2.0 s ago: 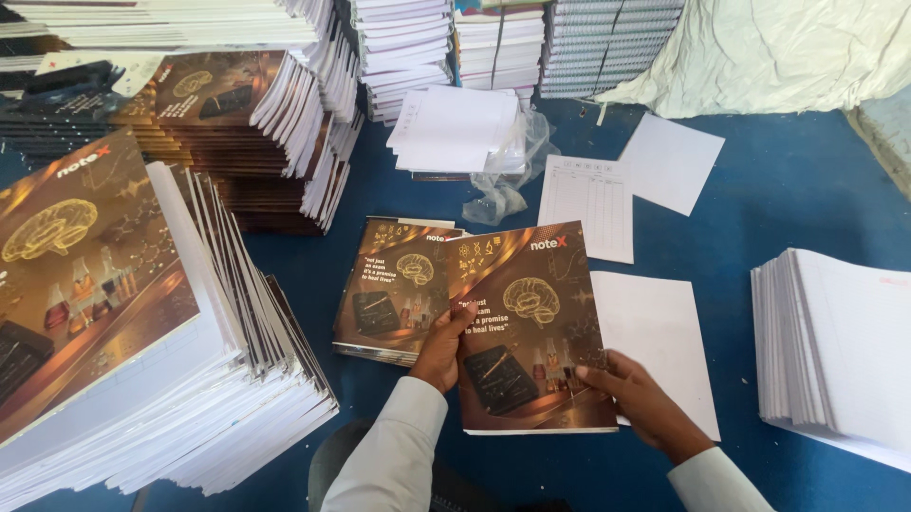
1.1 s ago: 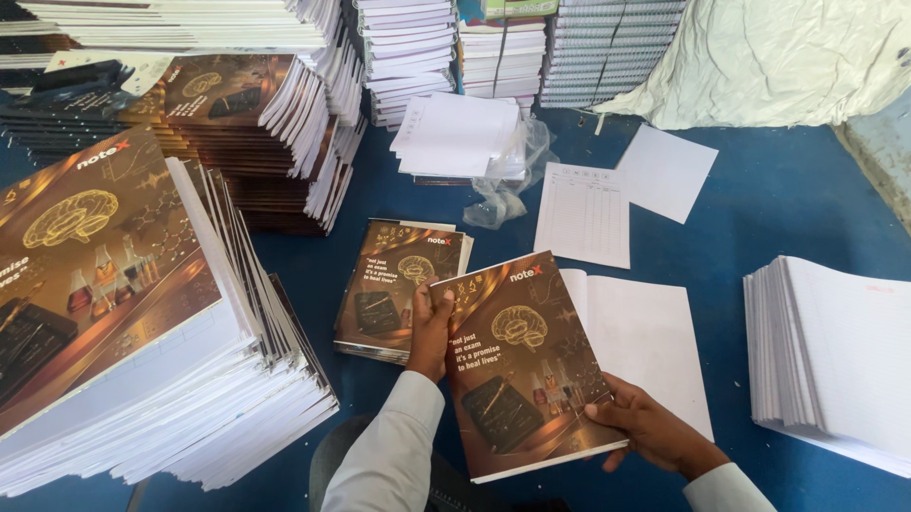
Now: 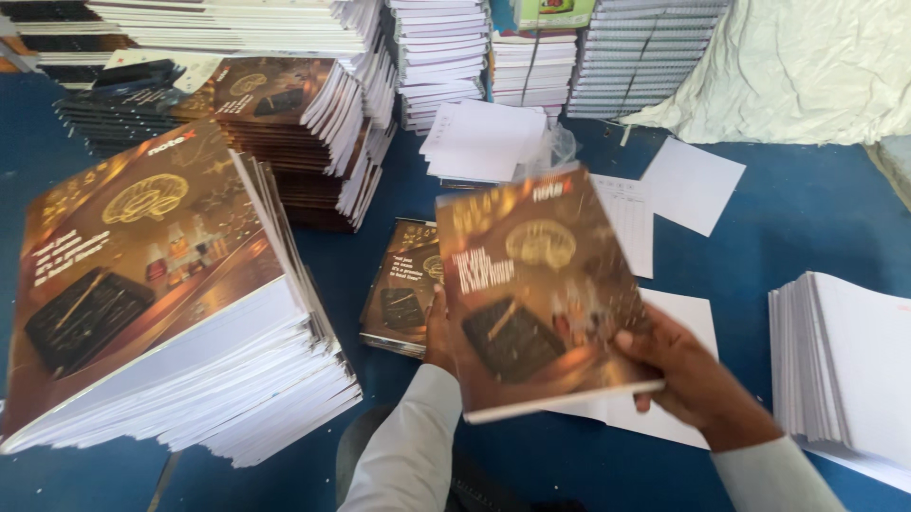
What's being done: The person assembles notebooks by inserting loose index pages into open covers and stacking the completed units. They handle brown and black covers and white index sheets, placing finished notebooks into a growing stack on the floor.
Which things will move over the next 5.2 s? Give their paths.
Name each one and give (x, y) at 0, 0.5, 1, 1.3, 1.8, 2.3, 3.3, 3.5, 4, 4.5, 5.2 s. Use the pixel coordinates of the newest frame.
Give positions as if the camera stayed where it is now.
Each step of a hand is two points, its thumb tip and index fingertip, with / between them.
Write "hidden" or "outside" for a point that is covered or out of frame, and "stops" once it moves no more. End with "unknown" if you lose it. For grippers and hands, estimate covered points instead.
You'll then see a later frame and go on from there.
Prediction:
brown noteX notebook: (544, 290) (263, 119) (81, 251) (116, 273) (141, 273) (115, 283) (175, 260) stops
white folded index sheet: (662, 334) (662, 334) (662, 334) (662, 334) (662, 334) (662, 334) (662, 334) (662, 334) (589, 350) (590, 352) (611, 371)
left hand: (445, 275)/(465, 274) (451, 283)/(472, 290) (451, 273)/(481, 268) (456, 275)/(479, 272) (478, 280)/(487, 285) (478, 280)/(489, 286) (514, 351)/(511, 356) (518, 350)/(513, 355) (518, 341)/(517, 345) (526, 329)/(524, 342) (533, 341)/(522, 352)
right hand: (621, 333)/(602, 310) (421, 162)/(409, 113) (219, 241)/(216, 210) (249, 264)/(266, 251) (265, 281)/(313, 238) (238, 286)/(268, 280) (537, 368)/(547, 353) (530, 402)/(539, 376) (532, 393)/(535, 386) (544, 384)/(552, 386) (616, 375)/(621, 366)

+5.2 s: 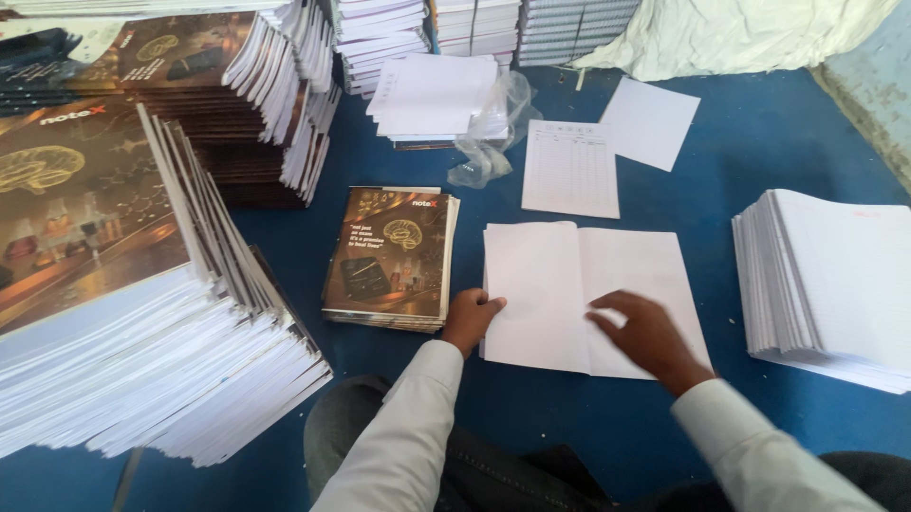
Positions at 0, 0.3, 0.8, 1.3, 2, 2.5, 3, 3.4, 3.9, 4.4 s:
white folded index sheet: (584, 296) (586, 300) (590, 307) (594, 303) (600, 301) (600, 302) (597, 305) (596, 301) (577, 295) (616, 292)
bundle of ruled pages: (847, 277) (847, 277) (847, 277) (860, 278) (855, 290) (842, 291) (777, 256) (675, 285) (635, 293) (628, 288)
left hand: (507, 297)/(496, 310) (511, 296)/(500, 308) (509, 292)/(501, 299) (506, 295)/(500, 303) (499, 292)/(495, 302) (498, 286)/(495, 294) (500, 282)/(494, 293) (500, 278)/(498, 288) (526, 273)/(553, 284) (543, 312)/(532, 303)
right hand: (592, 319)/(596, 310) (692, 282)/(705, 268) (778, 289)/(817, 269) (783, 302)/(821, 289) (822, 280)/(878, 302) (847, 300)/(864, 323) (798, 272)/(812, 269) (693, 296)/(704, 285) (651, 309)/(662, 297) (649, 308)/(642, 298)

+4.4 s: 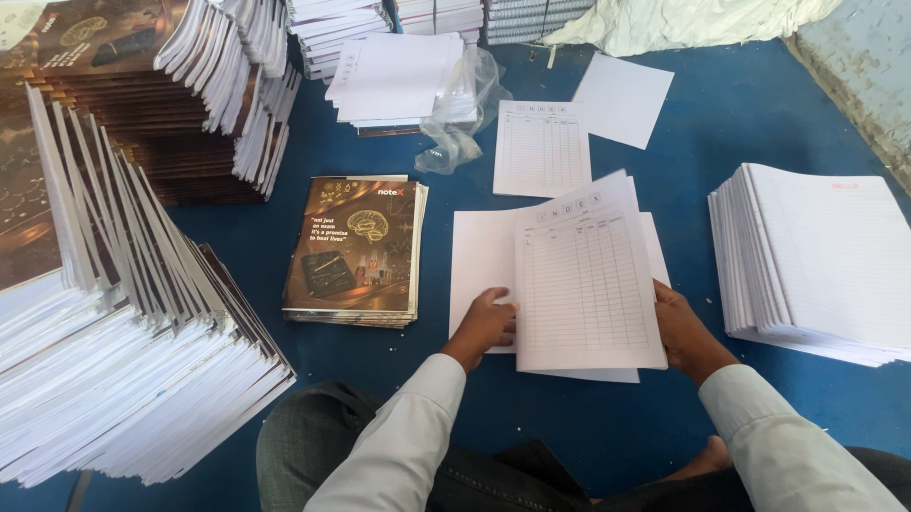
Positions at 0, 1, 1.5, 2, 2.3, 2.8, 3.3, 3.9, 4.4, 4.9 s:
brown noteX cover: (353, 243) (353, 243) (353, 243) (353, 243) (353, 243) (353, 243) (353, 243) (363, 250) (393, 253) (414, 252)
white folded index sheet: (584, 277) (566, 267) (565, 269) (559, 269) (564, 269) (559, 265) (556, 265) (559, 272) stops
bundle of ruled pages: (595, 273) (571, 264) (570, 266) (563, 268) (564, 269) (559, 265) (556, 265) (560, 272) stops
left hand: (518, 300)/(508, 291) (484, 265)/(509, 269) (488, 264)/(509, 269) (505, 270)/(515, 267) (509, 264)/(521, 260) (506, 264)/(516, 262) (467, 257)/(449, 260) (419, 300)/(416, 296) (437, 288)/(434, 289) (461, 271)/(452, 283)
right hand: (625, 292)/(618, 282) (611, 290)/(603, 268) (609, 292)/(599, 271) (602, 287)/(592, 277) (611, 272)/(591, 269) (615, 272)/(597, 273) (597, 290)/(595, 273) stops

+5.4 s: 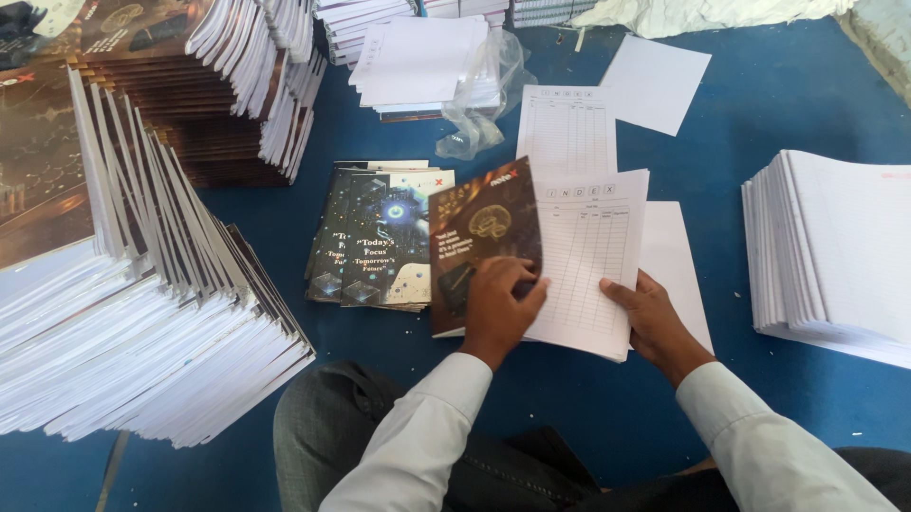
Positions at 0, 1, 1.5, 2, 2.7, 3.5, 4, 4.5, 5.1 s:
brown noteX cover: (485, 247) (503, 244) (540, 253) (550, 260) (552, 259) (557, 258) (551, 264) (543, 247) (539, 223)
white folded index sheet: (584, 265) (587, 260) (624, 247) hidden hidden hidden hidden hidden hidden
bundle of ruled pages: (584, 265) (587, 260) (624, 252) hidden hidden hidden hidden hidden hidden
left hand: (545, 284)/(530, 281) (495, 255)/(442, 256) (471, 247)/(475, 239) (477, 248)/(485, 237) (480, 248)/(489, 236) (493, 252)/(501, 245) (491, 253)/(503, 255) (483, 248)/(493, 248) (469, 222)/(483, 224)
right hand: (604, 283)/(604, 270) (597, 281)/(592, 264) (604, 279)/(594, 260) (600, 285)/(593, 260) (601, 284)/(591, 267) (602, 287)/(593, 281) (598, 286)/(588, 274) (616, 260)/(618, 248) (600, 277)/(589, 250)

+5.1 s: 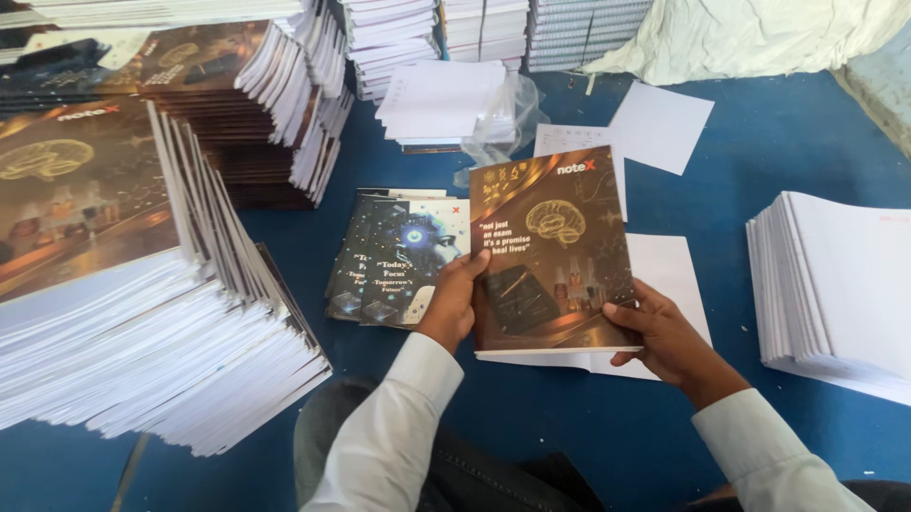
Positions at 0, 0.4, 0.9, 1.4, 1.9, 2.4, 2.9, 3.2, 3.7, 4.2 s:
brown noteX cover: (551, 252) (526, 179) (208, 80) (4, 186) (44, 219) (48, 171) stops
white folded index sheet: (655, 284) (655, 284) (655, 284) (655, 284) (655, 284) (655, 284) (655, 284) (655, 284) (655, 284) (578, 298)
left hand: (484, 249)/(497, 251) (437, 274)/(448, 278) (450, 268)/(458, 272) (441, 252)/(459, 259) (447, 247)/(453, 247) (463, 271)/(470, 277) (483, 303)/(495, 287) (474, 328)/(483, 307) (476, 304)/(477, 297) (481, 300)/(476, 296)
right hand: (610, 305)/(599, 279) (598, 245)/(583, 206) (327, 109)/(328, 68) (90, 184)/(90, 160) (114, 239)/(183, 221) (254, 172)/(286, 173) (491, 270)/(501, 263) (503, 358)/(508, 328) (505, 360)/(506, 341) (522, 340)/(527, 341)

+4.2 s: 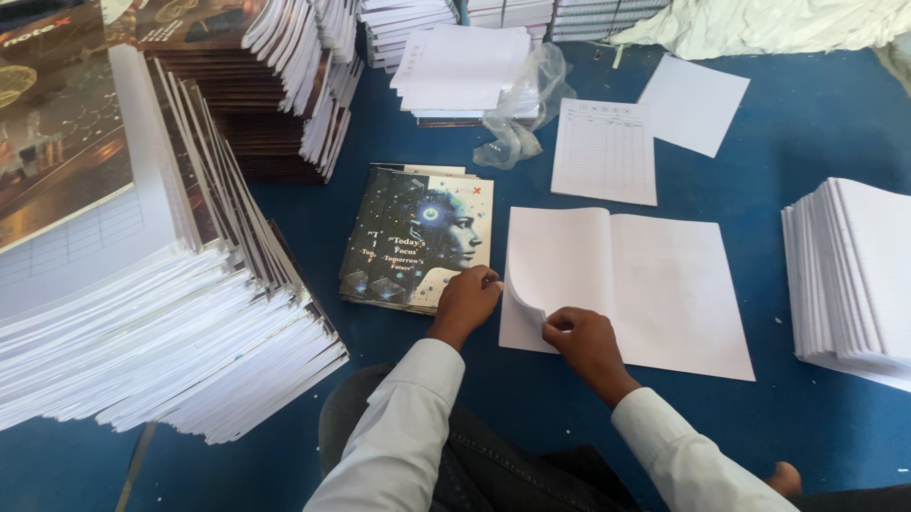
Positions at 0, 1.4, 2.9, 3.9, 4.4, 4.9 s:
white folded index sheet: (613, 287) (667, 283) (677, 282) (691, 285) (703, 271) (676, 288)
bundle of ruled pages: (877, 267) (877, 267) (901, 302) (784, 264) (706, 289) (693, 284)
left hand: (500, 285)/(495, 280) (532, 301)/(522, 295) (523, 298)/(516, 290) (533, 280)/(531, 285) (605, 272)/(607, 271) (564, 291)/(556, 284)
right hand: (543, 327)/(547, 328) (817, 276)/(837, 268) (878, 293)/outside (817, 283)/(831, 263) (726, 298)/(731, 282) (691, 301)/(690, 286)

